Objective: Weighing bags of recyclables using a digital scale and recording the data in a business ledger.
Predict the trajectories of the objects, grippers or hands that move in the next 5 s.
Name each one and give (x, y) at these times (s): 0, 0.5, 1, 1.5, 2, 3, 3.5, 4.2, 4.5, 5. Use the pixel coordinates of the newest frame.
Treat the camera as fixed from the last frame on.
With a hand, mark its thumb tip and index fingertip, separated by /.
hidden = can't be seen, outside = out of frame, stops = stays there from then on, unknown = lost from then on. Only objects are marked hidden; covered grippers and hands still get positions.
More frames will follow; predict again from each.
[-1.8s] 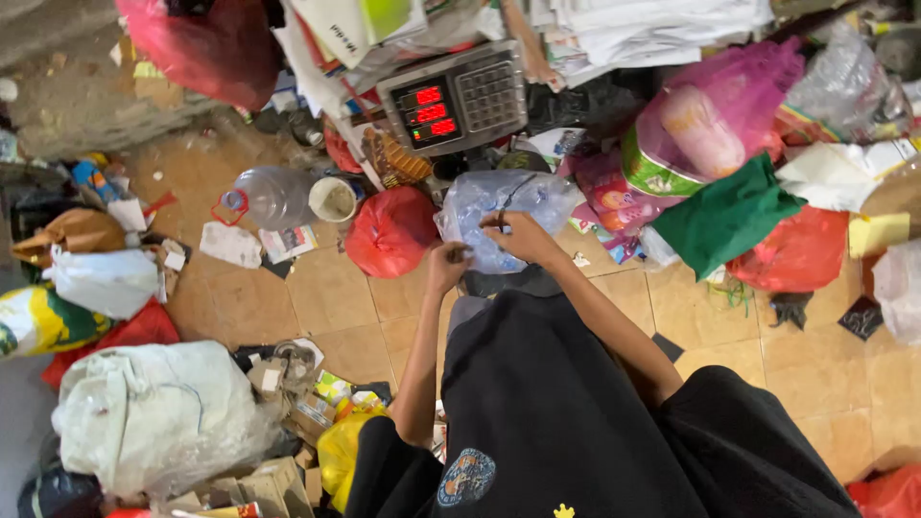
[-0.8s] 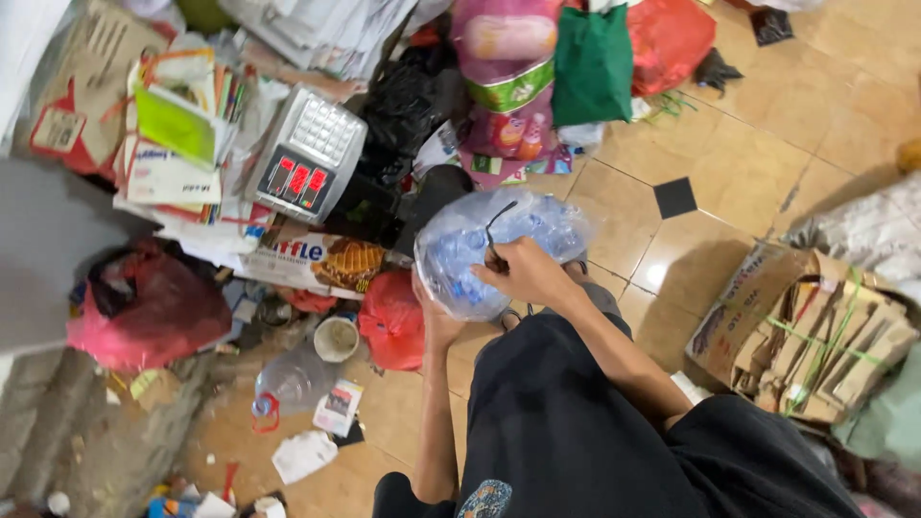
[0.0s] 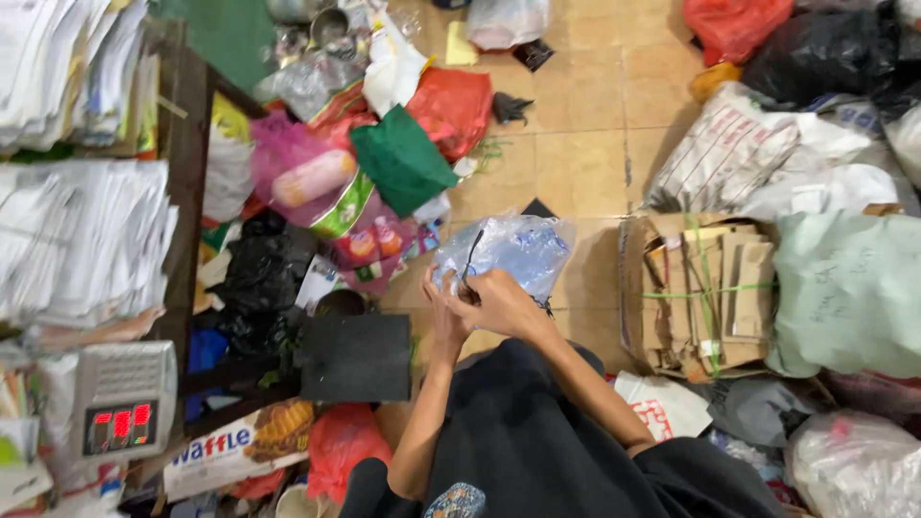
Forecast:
clear bluish bag of plastic cups: (507, 259) (567, 216) (591, 72) outside outside outside outside outside outside outside
left hand: (477, 296)/(464, 278) (558, 188)/(536, 161) outside outside outside outside outside outside outside outside
right hand: (450, 304)/(472, 302) (524, 169)/(543, 172) outside outside outside outside outside outside outside outside

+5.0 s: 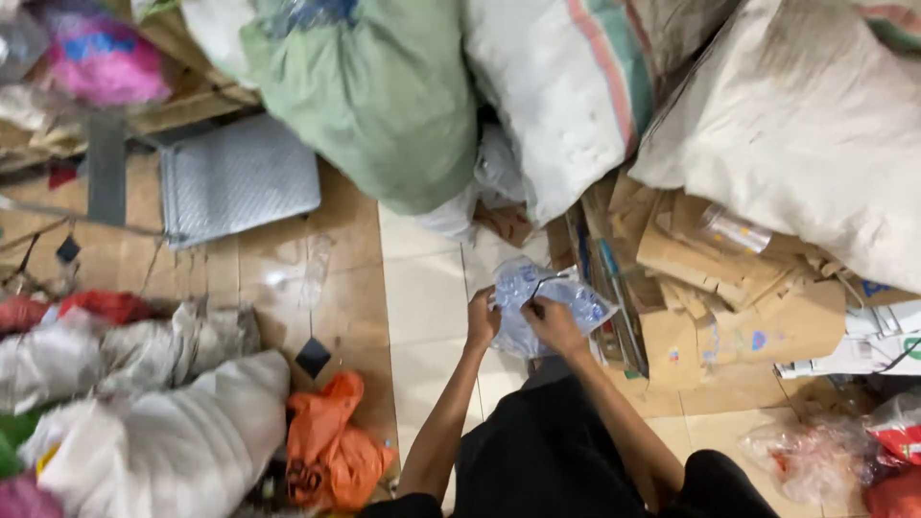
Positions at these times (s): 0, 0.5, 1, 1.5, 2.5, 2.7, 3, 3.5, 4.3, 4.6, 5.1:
clear bluish bag of plastic cups: (544, 305) (528, 234) (505, 197) (519, 201) (499, 191) (483, 189) (518, 233) (518, 233) (518, 233) (518, 233) hidden
left hand: (496, 307)/(496, 287) (500, 230)/(505, 218) (485, 228)/(490, 208) (506, 217)/(513, 199) (484, 229)/(477, 200) (453, 228)/(440, 198) (369, 246)/(347, 222) (251, 267)/(233, 257) (171, 152)/(155, 143) (154, 117)/(138, 109) (139, 102)/(113, 90)
right hand: (524, 311)/(529, 310) (524, 264)/(530, 265) (500, 206)/(503, 209) (518, 232)/(534, 229) (497, 206)/(508, 186) (450, 208)/(456, 185) (359, 232)/(358, 208) (233, 262)/(228, 244) (152, 123)/(148, 107) (137, 101)/(132, 87) (130, 96)/(129, 87)

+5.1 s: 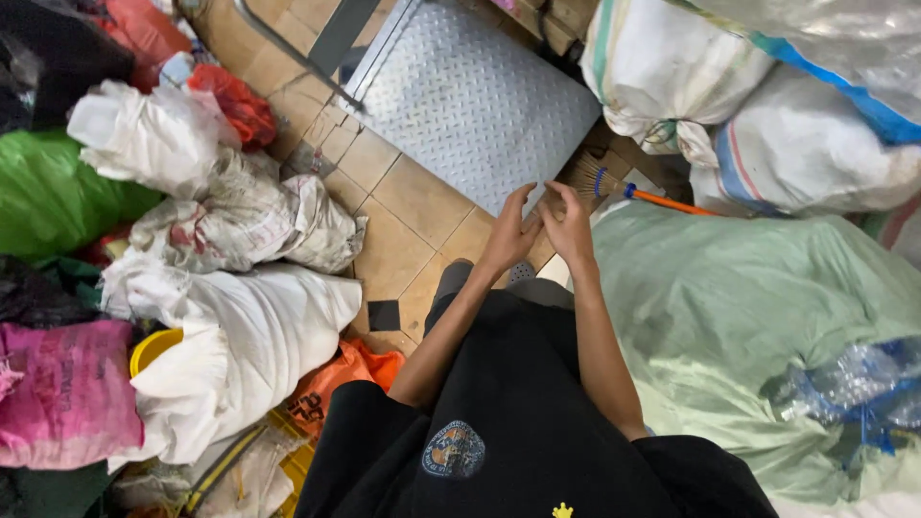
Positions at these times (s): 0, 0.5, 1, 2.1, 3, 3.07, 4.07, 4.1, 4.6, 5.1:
left hand: (543, 223)/(533, 185) (434, 167)/(419, 138) (339, 89)/(321, 57) outside outside outside outside outside outside outside
right hand: (541, 204)/(547, 185) (431, 156)/(436, 134) (335, 78)/(340, 49) outside outside outside outside outside outside outside

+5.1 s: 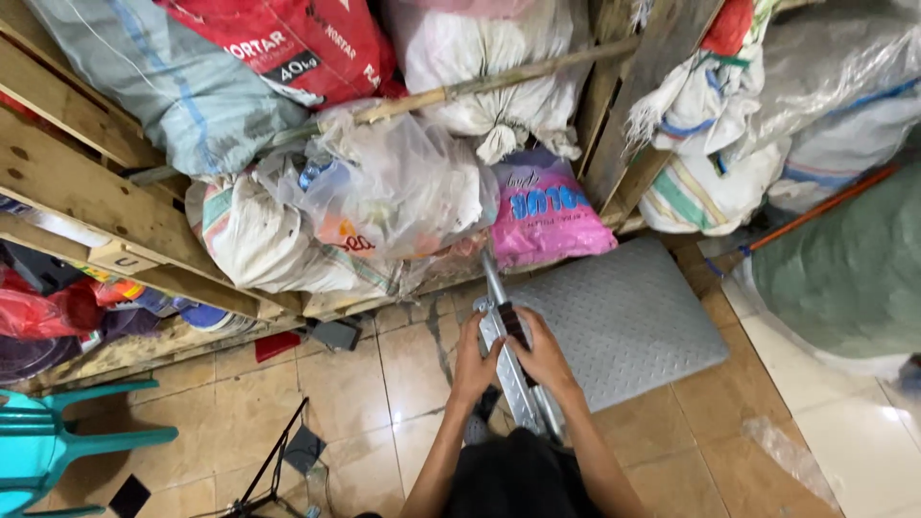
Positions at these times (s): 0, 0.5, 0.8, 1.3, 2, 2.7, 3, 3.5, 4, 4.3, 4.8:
grey metal platform trolley: (612, 331) (612, 331) (612, 331) (612, 331) (612, 331) (612, 331) (612, 331) (612, 331) (612, 331) (595, 292) (634, 333)
translucent white bag of mixed plastics: (396, 187) (396, 187) (396, 187) (396, 187) (386, 194) (384, 199) (380, 199) (383, 188) (394, 190) stops
left hand: (501, 341)/(484, 313) (504, 325)/(485, 299) (401, 269)/(380, 253) (334, 200)/(308, 189) (350, 240)/(347, 234) (353, 246)/(347, 245) (343, 237)/(332, 231) (325, 244)/(321, 227) (422, 246)/(423, 229) (488, 299)/(512, 286) (509, 356)/(513, 348)
right hand: (510, 341)/(518, 310) (517, 323)/(523, 291) (489, 297)/(496, 265) (364, 201)/(356, 150) (428, 189)/(422, 180) (429, 202)/(426, 192) (387, 174)/(384, 161) (338, 173)/(332, 161) (467, 235)/(482, 215) (504, 341)/(521, 348) (534, 408)/(549, 413)

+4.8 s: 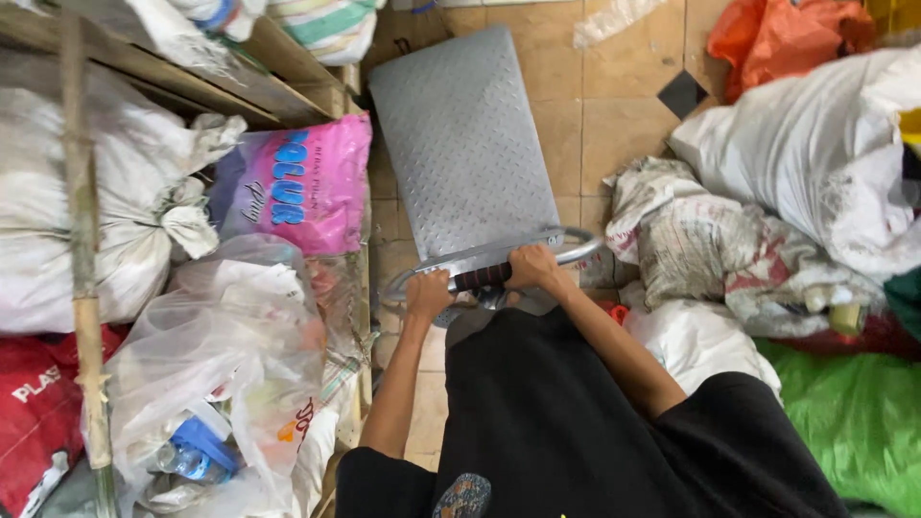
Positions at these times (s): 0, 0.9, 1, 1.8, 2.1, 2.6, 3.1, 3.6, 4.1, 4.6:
grey metal platform trolley: (465, 151) (525, 175) (529, 178) (574, 143) (589, 113) (576, 62) (570, 61) (595, 61) (631, 45) outside
left hand: (453, 288)/(446, 282) (512, 326)/(485, 302) (512, 322)/(483, 301) (503, 244)/(481, 221) (502, 197)/(483, 175) (491, 124)/(491, 99) (496, 120)/(490, 94) (538, 135)/(529, 110) (538, 85)/(530, 65) (535, 40)/(534, 19)
right hand: (509, 282)/(519, 266) (548, 321)/(558, 311) (546, 319)/(556, 309) (538, 251)/(546, 236) (537, 208)/(545, 196) (530, 144)/(542, 124) (535, 137)/(554, 110) (586, 135)/(601, 121) (590, 99)/(600, 87) (594, 76)/(599, 66)

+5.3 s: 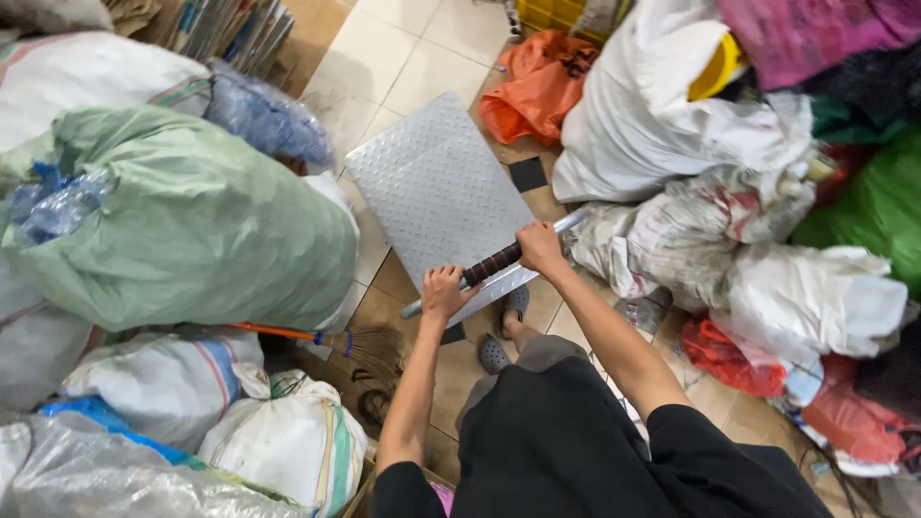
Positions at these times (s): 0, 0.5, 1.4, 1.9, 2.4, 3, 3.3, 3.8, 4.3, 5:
grey metal platform trolley: (439, 199) (423, 166) (397, 114) (383, 59) outside stops
left hand: (482, 284)/(461, 274) (440, 232)/(426, 217) (385, 150)/(367, 134) (384, 64)/(368, 41) outside outside outside outside outside outside
right hand: (525, 250)/(524, 245) (493, 201)/(491, 195) (430, 135)/(431, 129) (418, 52)/(410, 12) outside outside outside outside outside outside

